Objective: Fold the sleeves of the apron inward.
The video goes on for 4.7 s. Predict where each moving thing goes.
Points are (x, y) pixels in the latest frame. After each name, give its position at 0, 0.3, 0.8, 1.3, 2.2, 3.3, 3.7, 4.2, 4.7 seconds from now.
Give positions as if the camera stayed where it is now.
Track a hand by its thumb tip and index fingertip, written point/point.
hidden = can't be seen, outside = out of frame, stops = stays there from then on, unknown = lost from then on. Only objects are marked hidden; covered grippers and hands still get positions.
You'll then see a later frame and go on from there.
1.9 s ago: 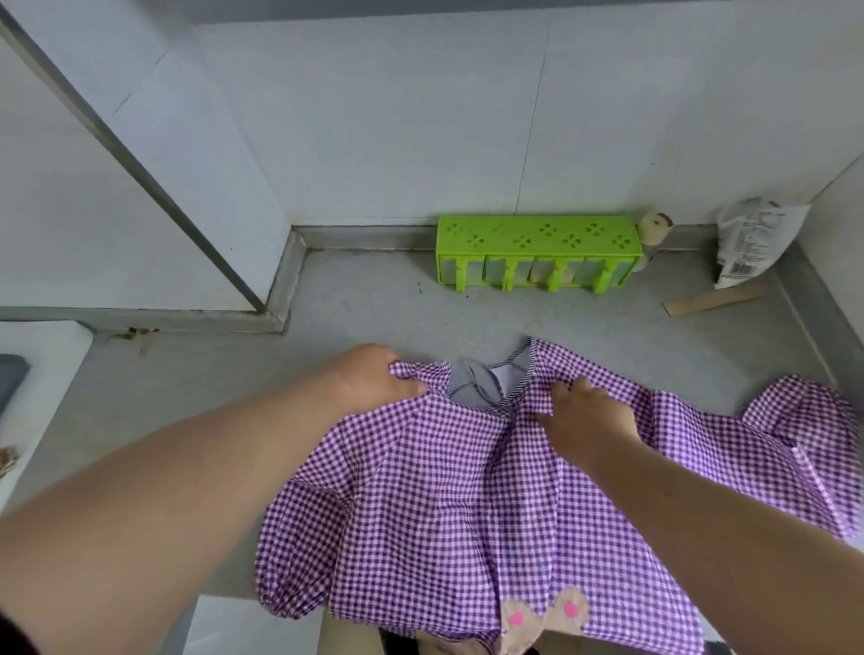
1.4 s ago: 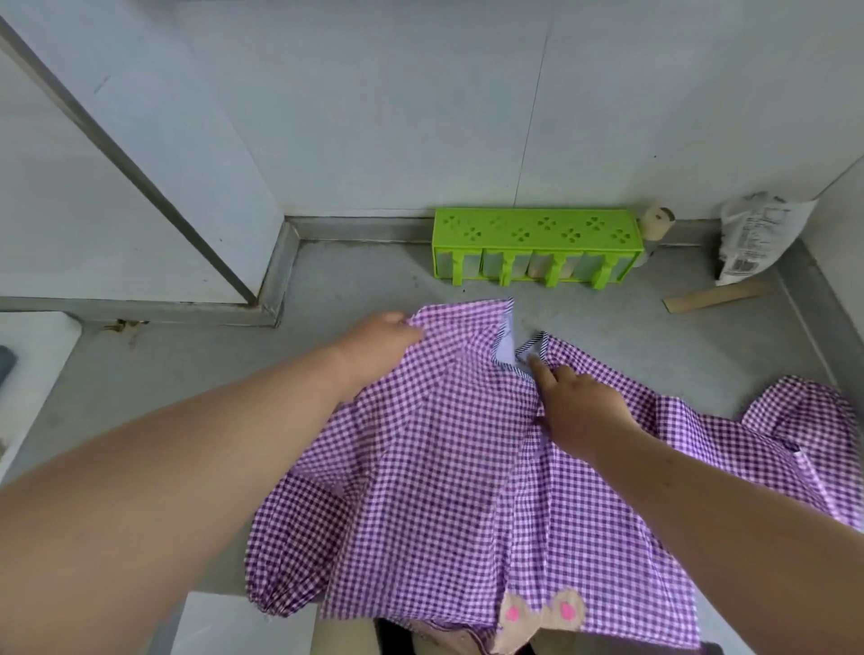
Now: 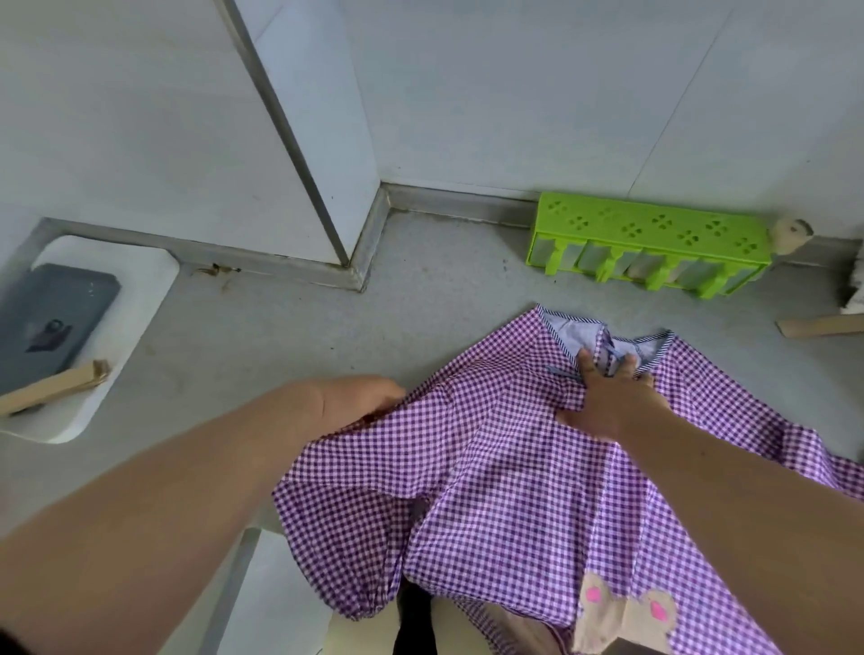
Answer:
purple gingham apron with sleeves: (587, 500) (583, 498) (584, 492) (589, 489) (590, 489) (581, 486) (549, 486) (546, 501) (547, 499)
left hand: (405, 405)/(396, 430) (398, 452)/(399, 448) (376, 371)/(350, 384) (304, 465)/(285, 387) (270, 403)/(242, 387) (372, 430)/(354, 379) (377, 408)/(356, 375) (416, 431)/(383, 404) (403, 482)/(382, 494)
right hand: (549, 412)/(585, 344) (546, 410)/(582, 344) (546, 410)/(581, 342) (545, 408)/(581, 341) (545, 406)/(582, 341) (541, 404)/(581, 340) (539, 405)/(572, 340) (522, 475)/(564, 387) (524, 466)/(560, 374)

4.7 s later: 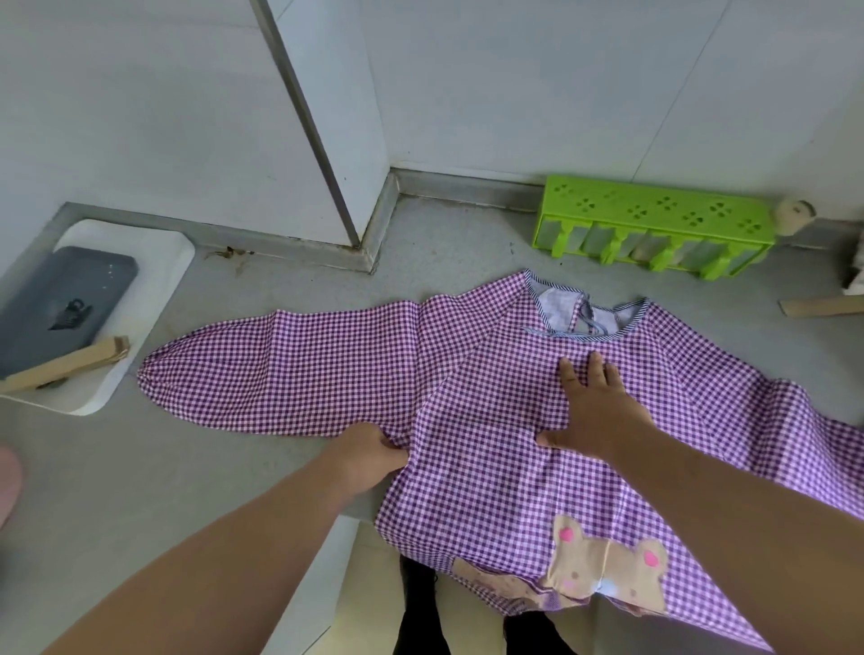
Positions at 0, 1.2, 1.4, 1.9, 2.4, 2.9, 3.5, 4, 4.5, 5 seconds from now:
purple gingham apron with sleeves: (553, 470) (551, 464) (551, 463) (551, 461) (554, 454) (529, 429) (550, 446) (558, 448) (561, 452) (564, 452)
left hand: (414, 453)/(394, 465) (386, 538)/(403, 517) (379, 533)/(372, 543) (380, 528)/(353, 569) (382, 428)/(374, 380) (447, 465)/(456, 373) (524, 477)/(533, 374) (529, 479)/(541, 372) (528, 479)/(542, 375) (526, 411)/(528, 366)
right hand: (532, 439)/(567, 352) (531, 433)/(568, 348) (530, 431)/(568, 347) (529, 428)/(569, 345) (531, 421)/(567, 340) (540, 383)/(556, 318) (725, 464)/(768, 487) (758, 534)/(755, 525) (691, 484)/(697, 411) (681, 490)/(684, 399)

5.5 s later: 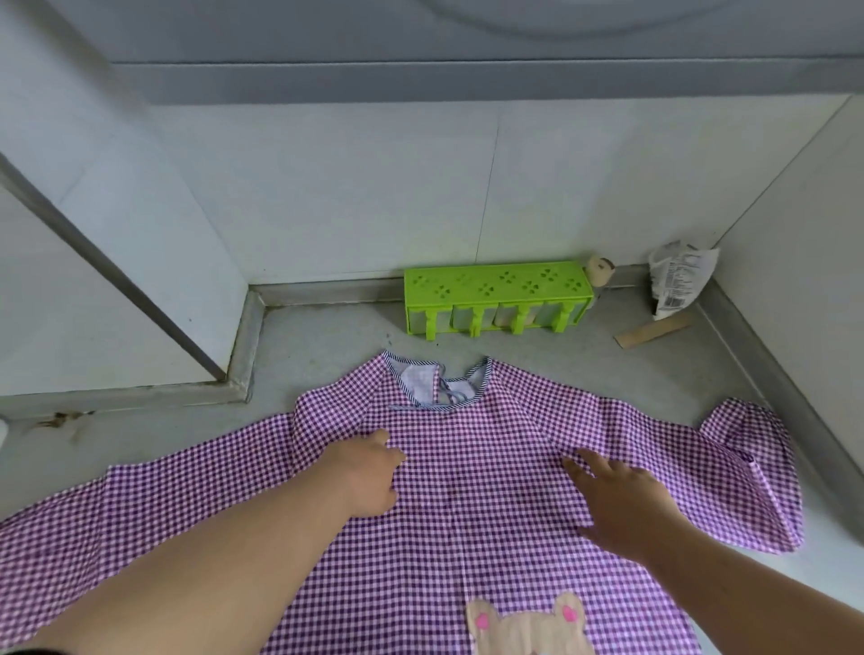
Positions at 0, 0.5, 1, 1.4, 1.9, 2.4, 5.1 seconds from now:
purple gingham apron with sleeves: (466, 540) (464, 530) (463, 516) (466, 514) (465, 513) (464, 508) (422, 549)
left hand: (399, 492)/(401, 453) (408, 425)/(404, 396) (410, 388)/(417, 354) (432, 399)/(435, 355) (436, 381)/(433, 390) (421, 323)/(430, 316) (80, 541)/(94, 549)
right hand: (570, 523)/(561, 446) (545, 454)/(521, 427) (512, 394)/(471, 378) (468, 396)/(462, 379) (471, 380)/(470, 382) (483, 342)/(478, 350) (364, 538)/(347, 433)

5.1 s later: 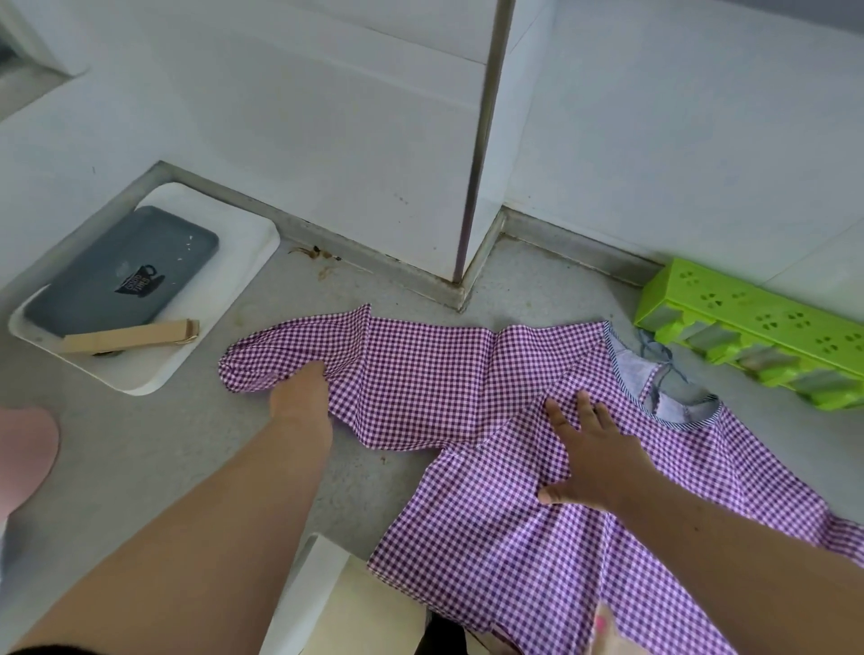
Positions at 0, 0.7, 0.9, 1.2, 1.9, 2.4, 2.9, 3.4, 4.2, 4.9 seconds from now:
purple gingham apron with sleeves: (594, 540) (642, 530) (615, 536) (614, 543) (615, 560) (613, 576) (625, 563) (630, 507) (627, 533) (637, 548)
left hand: (324, 360)/(320, 371) (654, 419)/(606, 403) (601, 503)/(614, 453) (529, 463)/(546, 413) (529, 476)/(560, 405) (530, 424)/(511, 361) (521, 383)/(504, 375) (585, 440)/(595, 379) (630, 518)/(678, 477) (666, 530)/(710, 500)
right hand: (534, 494)/(552, 391) (648, 439)/(647, 414) (701, 439)/(685, 440) (816, 418)/(714, 423) (795, 578)/(803, 574) (651, 547)/(709, 492) (665, 529)/(717, 460) (661, 469)/(715, 409) (679, 516)/(732, 463) outside

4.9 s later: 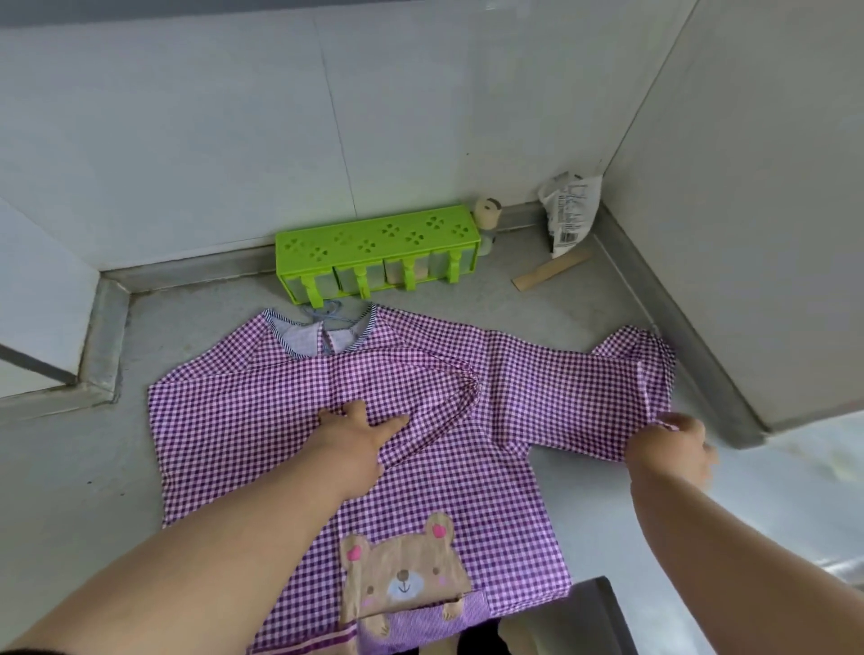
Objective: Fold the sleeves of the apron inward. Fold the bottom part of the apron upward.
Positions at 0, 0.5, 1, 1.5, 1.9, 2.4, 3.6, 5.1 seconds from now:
purple gingham apron with sleeves: (385, 486) (388, 480) (367, 494) (344, 511) (333, 515) (336, 510) (351, 471) (334, 479)
left hand: (382, 460)/(405, 409) (371, 461)/(404, 418) (369, 464)/(379, 419) (274, 461)/(255, 435) (190, 429)/(211, 448) (176, 491)/(171, 496) (214, 410)/(203, 415) (230, 525)/(203, 450)
right hand: (656, 440)/(657, 418) (608, 403)/(615, 421) (549, 283)/(570, 267) (382, 462)/(376, 414) (348, 493)/(364, 393) (357, 496)/(369, 385) (396, 462)/(408, 373) (354, 551)/(330, 459)

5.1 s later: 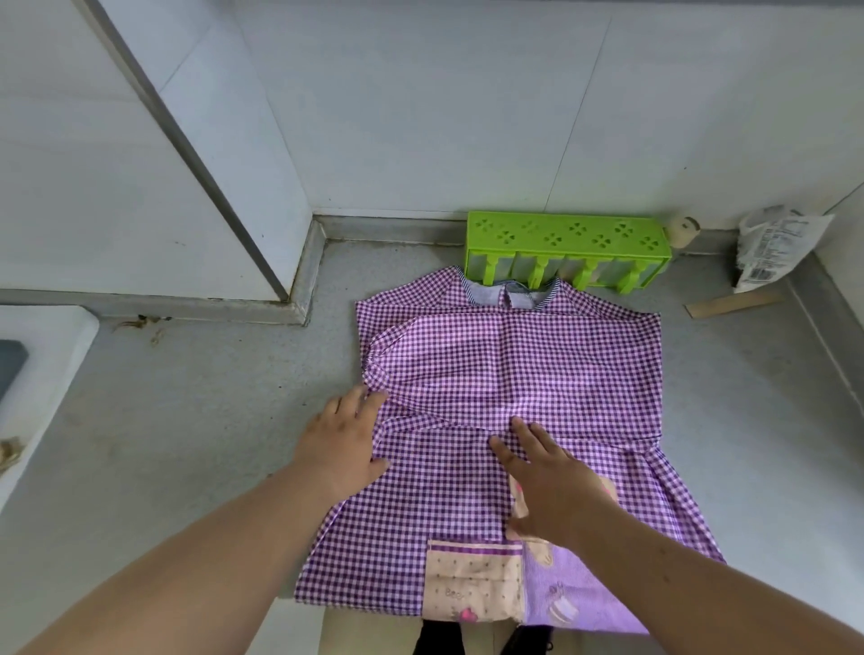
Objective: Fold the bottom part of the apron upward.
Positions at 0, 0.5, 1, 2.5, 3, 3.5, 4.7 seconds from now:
purple gingham apron with sleeves: (493, 446) (506, 456) (507, 465) (520, 537) (527, 595) outside outside
left hand: (393, 457)/(380, 386) (354, 556)/(311, 561) (341, 639)/(336, 650) (344, 654)/(343, 650) (334, 581)/(346, 588) outside/(388, 620) outside/(432, 638)
right hand: (502, 518)/(492, 426) (502, 509)/(495, 412) (502, 509)/(499, 414) (691, 644)/(691, 649) outside outside outside

